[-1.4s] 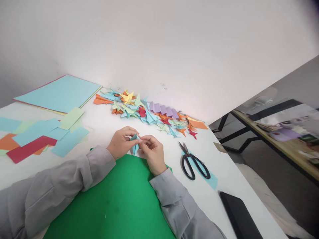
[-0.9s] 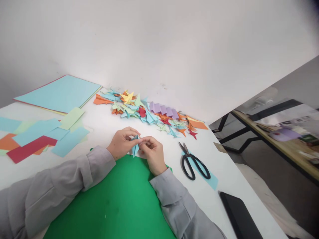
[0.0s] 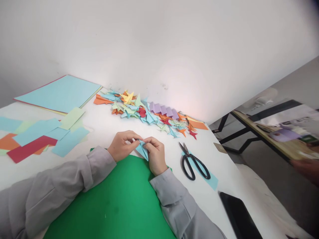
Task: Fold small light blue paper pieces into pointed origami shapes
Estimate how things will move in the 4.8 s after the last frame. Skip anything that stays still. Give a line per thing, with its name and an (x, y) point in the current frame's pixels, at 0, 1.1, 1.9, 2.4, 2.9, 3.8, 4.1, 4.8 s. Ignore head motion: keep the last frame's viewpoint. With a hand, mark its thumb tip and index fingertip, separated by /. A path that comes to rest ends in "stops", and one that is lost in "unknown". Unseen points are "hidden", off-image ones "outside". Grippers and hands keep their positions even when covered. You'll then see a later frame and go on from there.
light blue origami paper piece: (142, 150) (141, 149) (140, 149) (139, 148) (139, 147) (140, 140) stops
left hand: (139, 141)/(145, 142) (138, 140)/(144, 140) (143, 140)/(143, 142) (140, 135)/(140, 144) (141, 132)/(141, 140) (142, 138)/(139, 129) (140, 138)/(141, 136) (141, 140)/(141, 134)
right hand: (145, 145)/(143, 144) (144, 146)/(143, 145) (142, 145)/(141, 144) (141, 146)/(141, 145) (142, 145)/(141, 144) (144, 139)/(144, 135) stops

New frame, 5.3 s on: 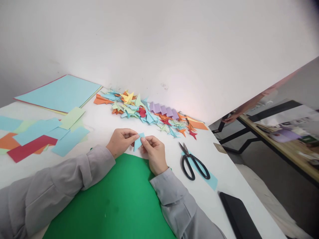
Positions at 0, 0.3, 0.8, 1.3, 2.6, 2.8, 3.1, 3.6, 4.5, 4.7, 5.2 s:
light blue origami paper piece: (139, 141) (141, 138) (145, 141) (146, 141) (147, 146) (147, 146) (147, 146) (143, 152) (146, 148) (145, 150) (138, 150)
left hand: (141, 136)/(139, 136) (145, 142)/(142, 145) (148, 147)/(141, 152) (148, 148)/(142, 153) (148, 154)/(144, 157) (148, 146)/(142, 155) (149, 148)/(142, 155) (145, 150)/(139, 156) (147, 149)/(140, 154) (143, 146)/(139, 150) (145, 141)/(140, 146)
right hand: (142, 137)/(142, 142) (144, 136)/(145, 142) (145, 136)/(145, 148) (144, 139)/(145, 151) (140, 142)/(144, 149) (143, 138)/(144, 150) (142, 139)/(146, 150) (141, 141)/(142, 152) (146, 136)/(145, 147) (144, 138)/(145, 149) (137, 145)/(145, 158)

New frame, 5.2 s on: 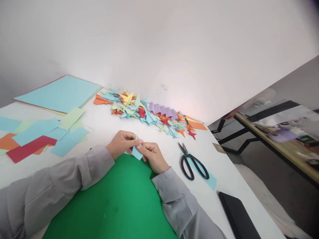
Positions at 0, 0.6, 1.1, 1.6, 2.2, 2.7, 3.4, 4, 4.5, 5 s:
light blue origami paper piece: (137, 150) (135, 151) (135, 152) (136, 148) (141, 142) (140, 149) (144, 151) (135, 142) (136, 139) (138, 137)
left hand: (144, 142)/(139, 146) (143, 140)/(136, 145) (142, 139)/(133, 146) (143, 137)/(136, 144) (142, 137)/(137, 143) (141, 143)/(137, 148) (145, 147)/(140, 151) (139, 132)/(133, 140) (144, 143)/(136, 145) (145, 141)/(139, 144)
right hand: (136, 145)/(144, 158) (135, 145)/(137, 156) (135, 145)/(138, 158) (138, 141)/(138, 155) (140, 138)/(138, 149) (142, 137)/(144, 148) (142, 138)/(144, 148) (143, 137)/(143, 152) (141, 138)/(142, 152) (144, 136)/(142, 147)

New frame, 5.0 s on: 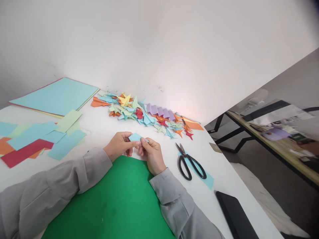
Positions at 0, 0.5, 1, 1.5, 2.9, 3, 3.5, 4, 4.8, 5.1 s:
left hand: (142, 142)/(137, 145) (140, 138)/(134, 145) (140, 137)/(132, 145) (137, 134)/(132, 142) (141, 142)/(133, 150) (141, 142)/(134, 150) (141, 139)/(134, 147) (139, 136)/(131, 143) (141, 142)/(134, 146) (139, 140)/(132, 145)
right hand: (142, 138)/(140, 148) (135, 144)/(133, 152) (134, 143)/(134, 154) (138, 140)/(136, 154) (138, 141)/(141, 154) (139, 140)/(141, 155) (142, 137)/(141, 155) (130, 147)/(134, 160) (130, 148)/(133, 159) (129, 149)/(131, 160)

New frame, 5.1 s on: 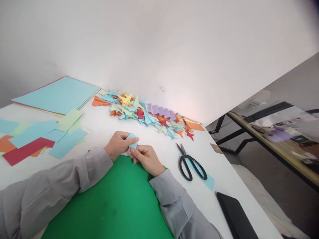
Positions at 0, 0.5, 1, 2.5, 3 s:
light blue origami paper piece: (133, 141) (132, 141) (132, 142) (133, 142) (139, 138)
left hand: (140, 139)/(133, 145) (140, 138)/(133, 145) (134, 129)/(130, 146) (137, 138)/(128, 145) (137, 131)/(131, 136)
right hand: (130, 149)/(132, 159) (131, 149)/(133, 158) (131, 149)/(134, 158) (131, 147)/(138, 156) (134, 143)/(137, 154)

